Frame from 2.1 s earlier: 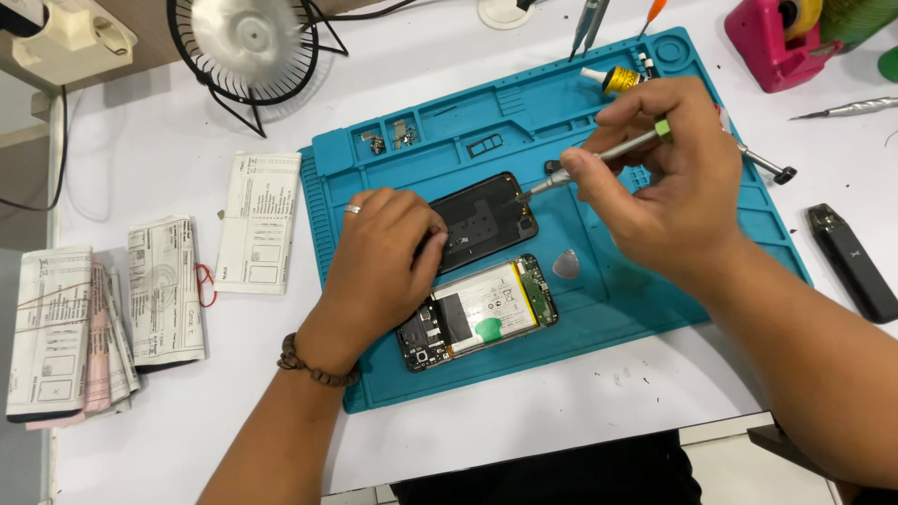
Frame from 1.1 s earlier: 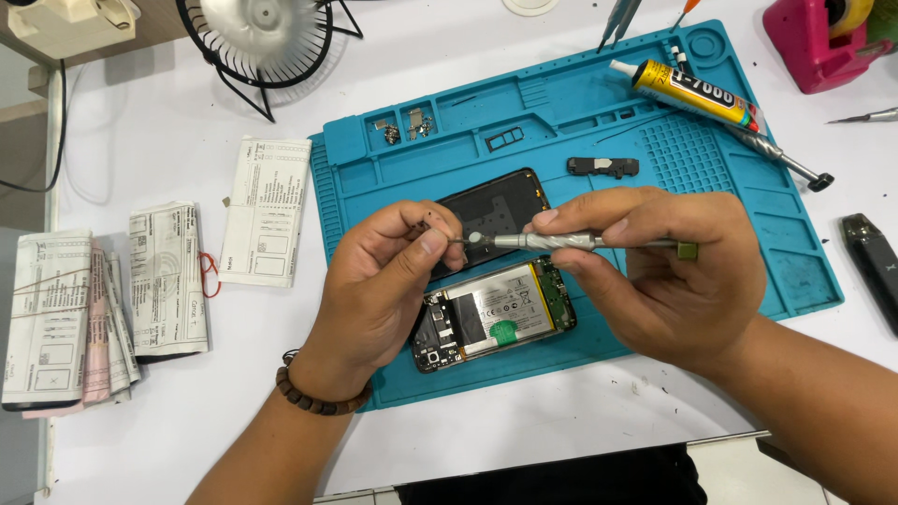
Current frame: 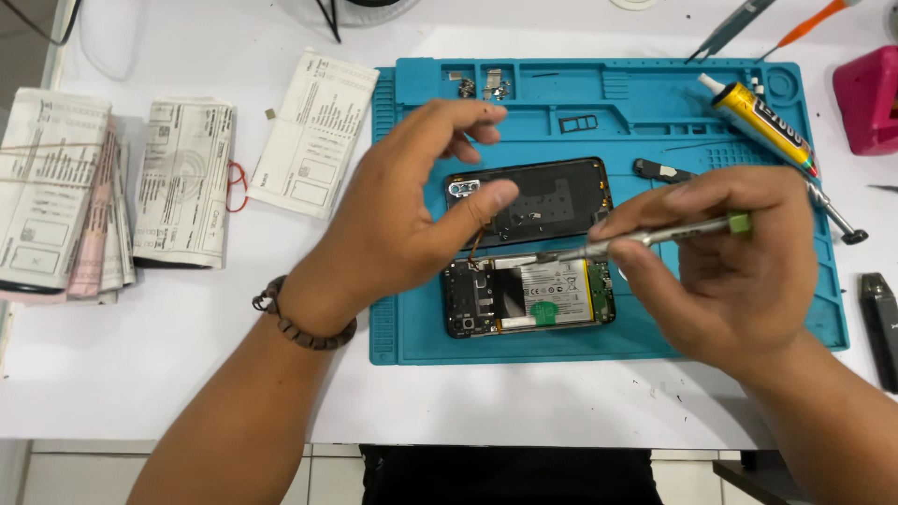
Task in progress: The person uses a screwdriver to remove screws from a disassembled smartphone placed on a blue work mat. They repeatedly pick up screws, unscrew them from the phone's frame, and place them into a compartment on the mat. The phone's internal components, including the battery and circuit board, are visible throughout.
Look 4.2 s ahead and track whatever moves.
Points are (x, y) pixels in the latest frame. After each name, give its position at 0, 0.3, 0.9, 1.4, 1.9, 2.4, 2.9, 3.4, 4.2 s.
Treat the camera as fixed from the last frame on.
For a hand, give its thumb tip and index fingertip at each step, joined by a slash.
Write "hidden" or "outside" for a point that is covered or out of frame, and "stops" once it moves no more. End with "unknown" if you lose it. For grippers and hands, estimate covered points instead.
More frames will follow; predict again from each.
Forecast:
silver screwdriver with green cap: (638, 240) (509, 300) (474, 320) hidden hidden hidden hidden (646, 175) (604, 158)
left hand: (505, 190)/(502, 120) (467, 169)/(457, 113) (474, 178)/(458, 130) (470, 182)/(457, 158) (520, 213)/(518, 218) (511, 192)/(503, 206) (457, 176)/(464, 155) (474, 165)/(456, 132) (469, 168)/(451, 140)
right hand: (621, 245)/(683, 208) (486, 309)/(497, 275) (452, 331)/(453, 308) (438, 366)/(435, 358) (464, 355)/(472, 379) (455, 344)/(445, 367) (419, 371)/(438, 338) (604, 157)/(678, 133) (577, 170)/(660, 140)

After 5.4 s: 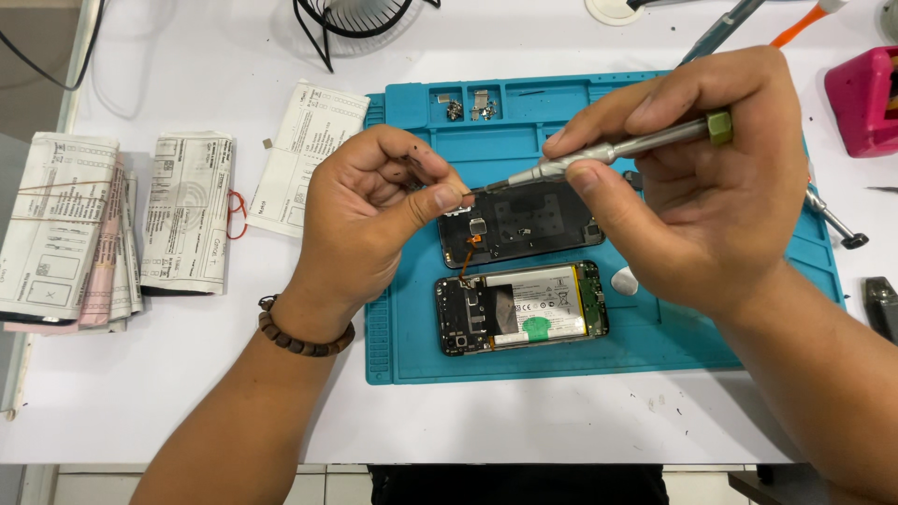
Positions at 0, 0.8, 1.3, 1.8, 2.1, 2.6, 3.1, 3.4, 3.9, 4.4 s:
silver screwdriver with green cap: (603, 154) (515, 284) hidden hidden hidden hidden hidden hidden hidden (771, 206)
left hand: (456, 192)/(440, 172) (427, 165)/(424, 159) (454, 185)/(439, 168) (455, 191)/(440, 179) (457, 183)/(442, 173) (469, 199)/(456, 190) (481, 206)/(470, 195) (512, 226)/(515, 219) (516, 232)/(512, 232) (519, 221)/(511, 231)
right hand: (582, 153)/(656, 120) (507, 300)/(541, 266) (457, 350)/(465, 344) (435, 389)/(453, 352) (435, 371)/(466, 346) (473, 361)/(464, 372) (462, 369)/(458, 372) (436, 422)/(444, 417) (447, 388)/(437, 406) (723, 185)/(817, 159)

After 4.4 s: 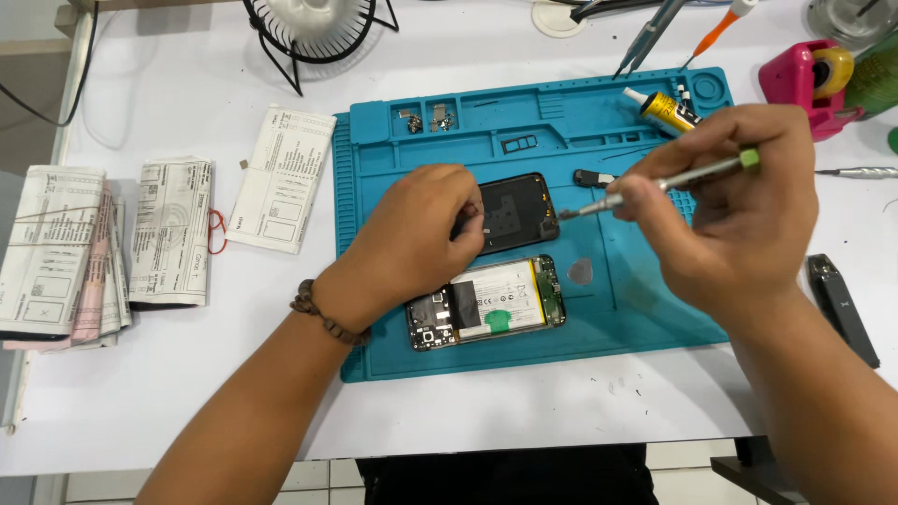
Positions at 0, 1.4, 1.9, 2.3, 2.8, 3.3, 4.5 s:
silver screwdriver with green cap: (657, 187) (649, 228) (674, 225) stops
small black phone speaker module: (600, 180) (600, 180) (604, 184) (586, 275) (553, 289) stops
left hand: (472, 220)/(464, 229) (469, 219)/(474, 204) (502, 247)/(500, 229) (547, 286)/(540, 260) (527, 352)/(522, 280) (523, 343)/(518, 293) (531, 329)/(551, 306)
right hand: (630, 172)/(698, 144) (659, 240)/(633, 209) (623, 194)/(627, 180) (616, 258)/(608, 263) (564, 282)/(555, 267) (558, 281)/(542, 272) (556, 287)/(545, 280)

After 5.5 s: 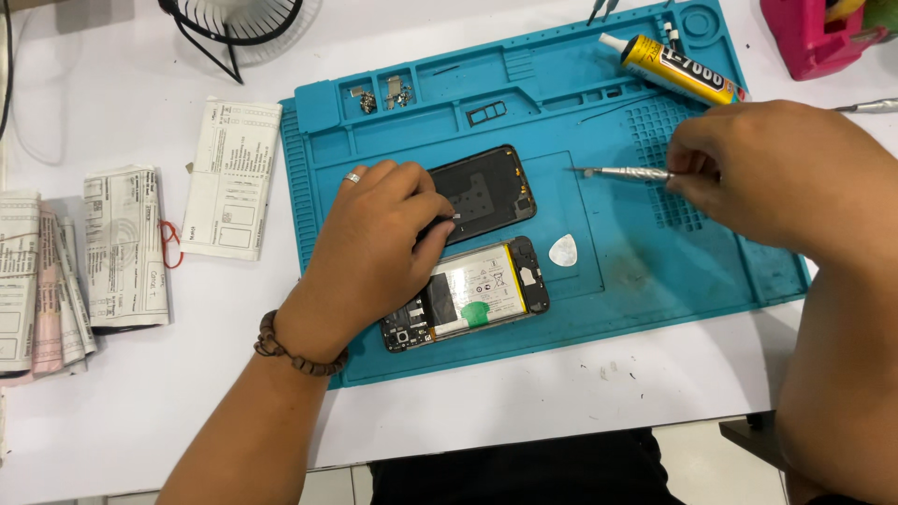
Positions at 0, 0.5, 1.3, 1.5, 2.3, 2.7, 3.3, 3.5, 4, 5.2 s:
silver screwdriver with green cap: (648, 174) (682, 104) (597, 179) (592, 185) (610, 180) (580, 197) (561, 208) (542, 217) hidden hidden
left hand: (449, 223)/(449, 219) (442, 216)/(434, 229) (465, 237)/(429, 220) (466, 237)/(430, 221) (500, 250)/(484, 229) (545, 337)/(521, 268) (540, 334)/(521, 267) (539, 334)/(520, 267) (535, 331)/(521, 266) (445, 219)/(445, 220)
right hand: (680, 181)/(686, 176) (706, 82)/(720, 72) (587, 193)/(647, 145) (583, 201)/(643, 153) (579, 186)/(632, 148) (552, 213)/(577, 176) (541, 219)/(554, 189) (519, 231)/(533, 211) (545, 250)/(510, 242) (508, 230)/(526, 220)

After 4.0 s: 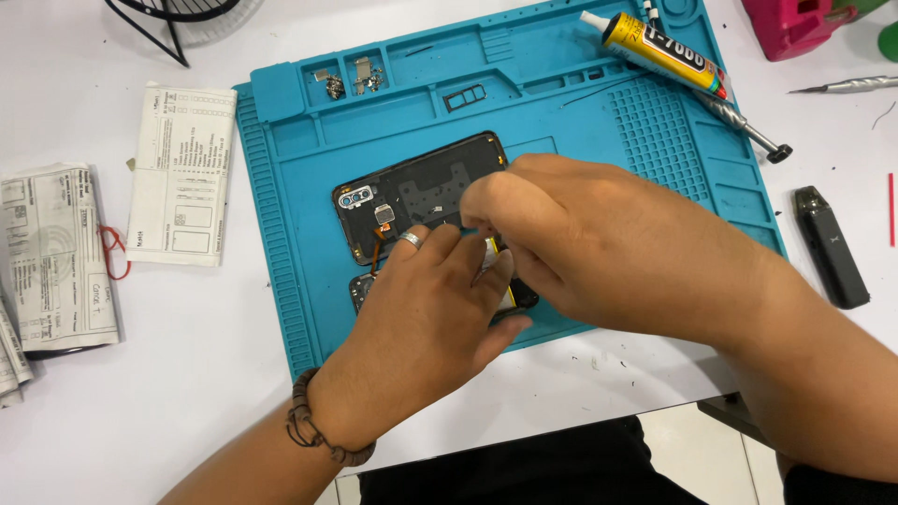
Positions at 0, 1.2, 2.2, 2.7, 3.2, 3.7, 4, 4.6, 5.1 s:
silver screwdriver with green cap: hidden hidden (523, 216) (601, 197) (599, 198) (582, 216) (584, 218) (577, 235) (580, 243)
left hand: (523, 324)/(506, 257) (424, 211)/(424, 211) (424, 203)/(419, 211) (432, 201)/(441, 214) (437, 205)/(449, 210) (433, 204)/(448, 205) (433, 207)/(448, 204) (433, 210)/(437, 214) (429, 213)/(437, 208)
right hand: (534, 240)/(497, 233) (496, 220)/(515, 209) (492, 225)/(505, 205) (576, 205)/(675, 167) (576, 211)/(675, 171) (559, 230)/(640, 235) (563, 242)/(642, 241) (556, 256)/(621, 250) (560, 267)/(644, 273)

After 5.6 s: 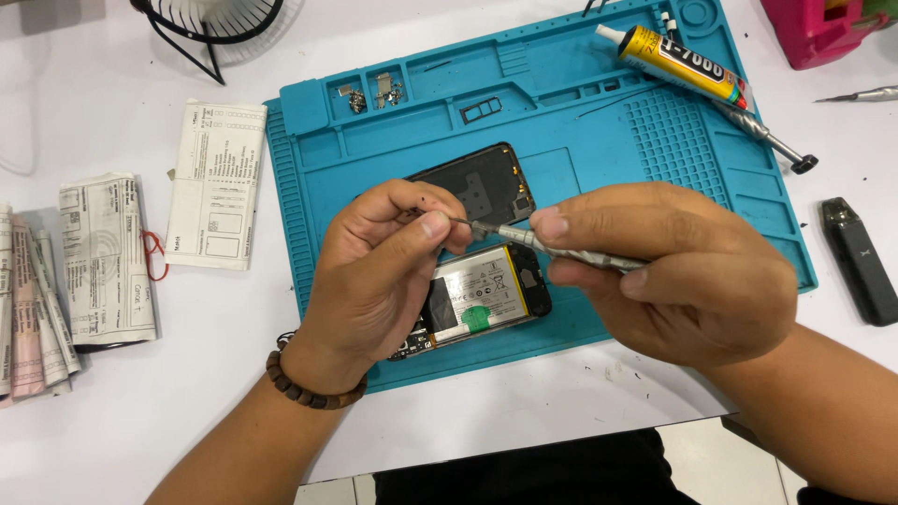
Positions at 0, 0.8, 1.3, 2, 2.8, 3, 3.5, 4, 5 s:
silver screwdriver with green cap: (586, 257) (599, 208) (579, 196) (566, 208) (558, 218) (551, 219) (551, 226) (551, 218) (562, 208)
left hand: (441, 221)/(445, 217) (507, 261)/(500, 249) (538, 322)/(533, 270) (538, 325)/(532, 268) (524, 310)/(521, 250) (416, 228)/(420, 207) (416, 237)/(414, 242) (425, 228)/(411, 249) (426, 221)/(424, 224)
right hand: (566, 275)/(641, 291) (561, 202)/(630, 169) (558, 188)/(576, 151) (540, 202)/(556, 176) (549, 218)/(560, 200) (513, 237)/(550, 197) (523, 215)/(552, 207) (527, 226)/(551, 195) (534, 223)/(568, 185)

